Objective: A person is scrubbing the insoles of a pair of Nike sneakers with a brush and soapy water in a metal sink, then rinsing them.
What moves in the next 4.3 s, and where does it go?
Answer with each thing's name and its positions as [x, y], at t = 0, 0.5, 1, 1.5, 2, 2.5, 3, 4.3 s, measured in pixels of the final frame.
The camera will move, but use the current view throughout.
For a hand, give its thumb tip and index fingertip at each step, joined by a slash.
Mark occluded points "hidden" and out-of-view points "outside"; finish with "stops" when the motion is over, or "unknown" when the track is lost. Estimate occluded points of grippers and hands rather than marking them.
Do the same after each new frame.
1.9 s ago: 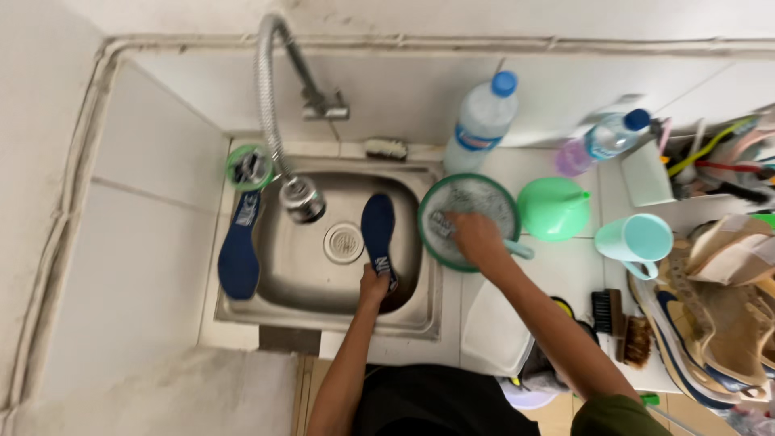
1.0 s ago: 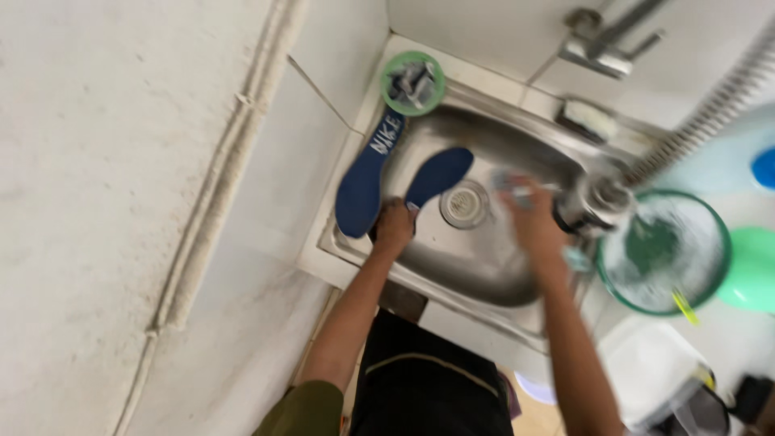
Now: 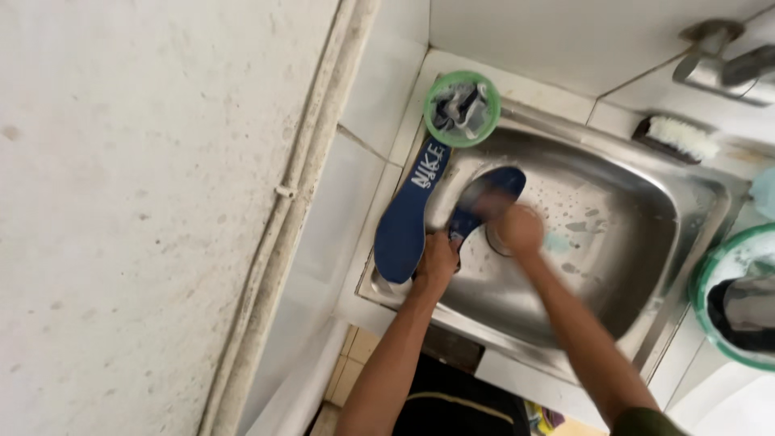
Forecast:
scrub brush with teal handle: [521, 222] [497, 250] [509, 228] [529, 195] [502, 242] [487, 243] [547, 209] [501, 255]
right hand: [493, 217]/[506, 217] [470, 247]/[473, 238] [491, 215]/[501, 207] [498, 179]/[514, 176] [472, 243]/[478, 231] [454, 235]/[464, 230] [514, 192]/[527, 184] [469, 252]/[473, 235]

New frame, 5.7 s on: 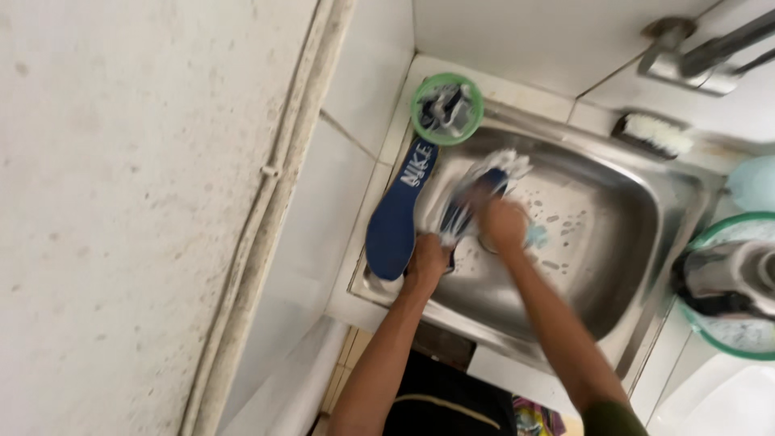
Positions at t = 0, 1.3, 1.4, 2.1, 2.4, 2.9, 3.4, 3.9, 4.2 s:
navy Nike insole with yellow underside: [466, 208] [489, 235] [486, 247] [502, 238] [468, 222] [464, 229] stops
scrub brush with teal handle: [506, 216] [529, 274] [533, 272] [569, 214] [494, 260] [498, 262] [503, 210] [499, 254] [501, 244]
left hand: [456, 252]/[444, 254] [489, 272]/[479, 264] [490, 295]/[475, 280] [499, 254]/[503, 230] [464, 242]/[452, 241] [460, 245]/[453, 245] [464, 244]/[456, 241] [462, 240]/[454, 241] [461, 247]/[455, 243]
right hand: [475, 213]/[484, 208] [504, 255]/[501, 252] [502, 267]/[501, 264] [539, 224]/[549, 189] [465, 243]/[475, 219] [465, 243]/[475, 232] [468, 186]/[482, 177] [467, 239]/[483, 231] [467, 225]/[477, 212]

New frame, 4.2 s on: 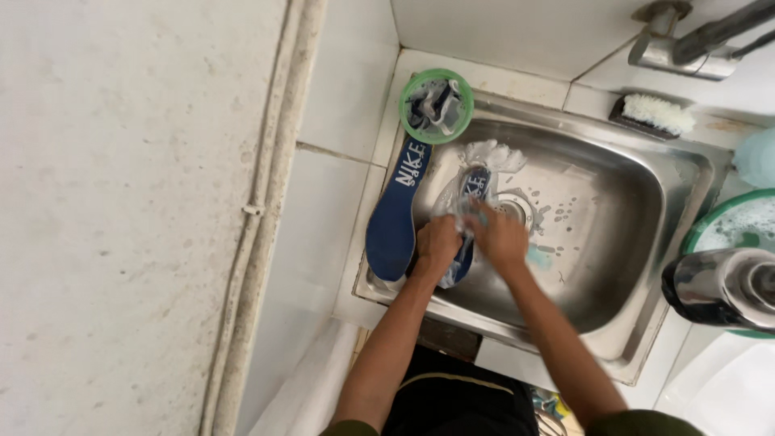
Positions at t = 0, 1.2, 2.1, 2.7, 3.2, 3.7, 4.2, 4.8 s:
navy Nike insole with yellow underside: [464, 223] [477, 210] [462, 213] [457, 213] [465, 206] [447, 198] [443, 211] [445, 206]
navy Nike insole: [397, 208] [397, 208] [432, 212] [373, 208] [372, 218] stops
scrub brush with teal handle: [501, 235] [501, 241] [502, 238] [471, 261] [500, 254] [482, 227] [486, 192] [503, 202]
left hand: [463, 239]/[456, 236] [499, 245]/[482, 228] [448, 242]/[417, 230] [376, 246]/[377, 216] [469, 244]/[437, 217] [446, 243]/[437, 242] [439, 242]/[430, 234] [441, 244]/[430, 233]
right hand: [466, 218]/[477, 204] [481, 230]/[484, 212] [469, 235]/[501, 214] [438, 262]/[464, 228] [474, 237]/[479, 216] [451, 229]/[448, 214] [451, 177]/[455, 162] [462, 191]/[471, 177]

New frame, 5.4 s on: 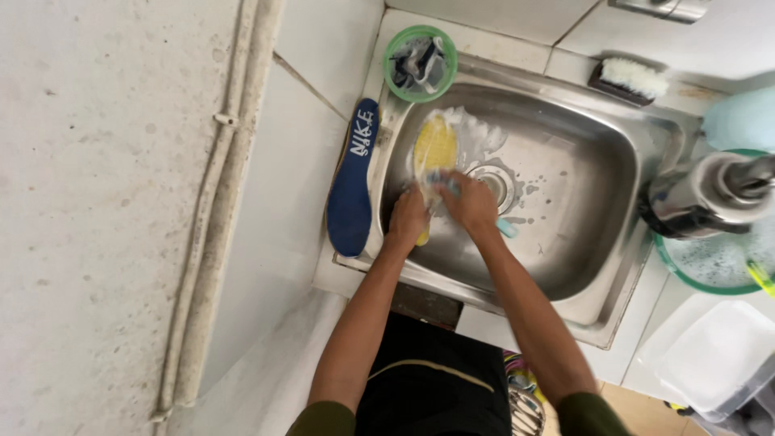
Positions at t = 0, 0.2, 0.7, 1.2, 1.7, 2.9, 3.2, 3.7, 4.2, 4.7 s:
navy Nike insole with yellow underside: [431, 172] [434, 170] [439, 158] [449, 170] [462, 171] [469, 181] [471, 174] [506, 232] [523, 255] [547, 231]
scrub brush with teal handle: [470, 203] [455, 215] [471, 212] [479, 223] [489, 247] [509, 259] [533, 257] [569, 305] stops
left hand: [431, 213]/[414, 188] [416, 188]/[408, 181] [442, 172]/[458, 179] [450, 169]/[469, 178] [451, 179]/[482, 185] [486, 192]/[490, 197] [470, 190]/[475, 210] [515, 251]/[510, 221] [543, 260]/[525, 244] [573, 231]/[564, 231]
right hand: [437, 193]/[441, 182] [423, 194]/[432, 186] [456, 201]/[452, 188] [457, 206]/[462, 200] [466, 237]/[474, 224] [479, 243]/[490, 230] [516, 256]/[526, 239] [541, 191]/[527, 183] [640, 61]/outside [605, 182]/[630, 127]

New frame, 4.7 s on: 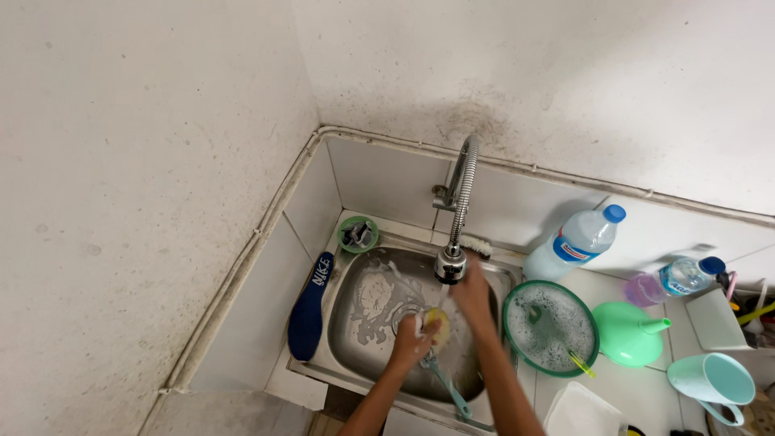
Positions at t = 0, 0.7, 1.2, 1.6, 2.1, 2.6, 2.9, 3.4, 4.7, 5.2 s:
navy Nike insole with yellow underside: [432, 327] [424, 332] [421, 307] [414, 326] [406, 298] [412, 296] [415, 296] [421, 280] stops
scrub brush with teal handle: [446, 381] [446, 381] [446, 381] [446, 381] [446, 381] [446, 381] [456, 375] [435, 358] [434, 329] [431, 346]
left hand: [445, 324]/[445, 329] [427, 308]/[433, 315] [424, 308]/[428, 310] [415, 332]/[412, 338] [428, 338]/[423, 331] [436, 355]/[414, 343] [421, 334]/[420, 352] [449, 329]/[450, 327] [433, 299]/[436, 303] [432, 291]/[437, 311]
right hand: [453, 290]/[459, 262] [429, 310]/[426, 334] [437, 326]/[440, 328] [416, 294]/[412, 313] [416, 303]/[413, 326] [425, 318]/[414, 318] [435, 372]/[449, 341] [442, 332]/[426, 335] [438, 288]/[427, 297] [420, 361]/[426, 368]

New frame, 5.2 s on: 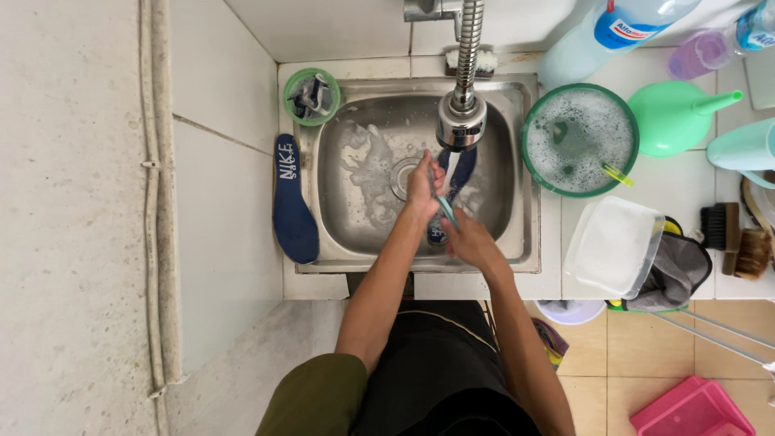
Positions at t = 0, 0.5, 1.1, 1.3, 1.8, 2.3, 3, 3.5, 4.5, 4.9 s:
navy Nike insole with yellow underside: [451, 184] [446, 176] [429, 140] [426, 134] [427, 113] [421, 130] [425, 125] [431, 110] [434, 110] [438, 104]
scrub brush with teal handle: [444, 206] [472, 229] [461, 214] [460, 215] [454, 175] [456, 176] [457, 169] [457, 203] [451, 215] [463, 198]
left hand: [429, 139]/[441, 162] [449, 200]/[433, 188] [450, 206]/[441, 215] [440, 200]/[424, 188] [439, 195]/[423, 161] [436, 196]/[428, 155] [434, 193]/[436, 142] [459, 184]/[437, 136] [459, 182]/[441, 136] [464, 191]/[442, 136]
right hand: [435, 225]/[443, 226] [477, 242]/[469, 227] [462, 230]/[455, 208] [455, 229]/[459, 224] [444, 187]/[444, 161] [460, 176]/[457, 145] [458, 166]/[462, 151] [449, 222]/[451, 212] [444, 231]/[446, 230] [454, 213]/[455, 216]

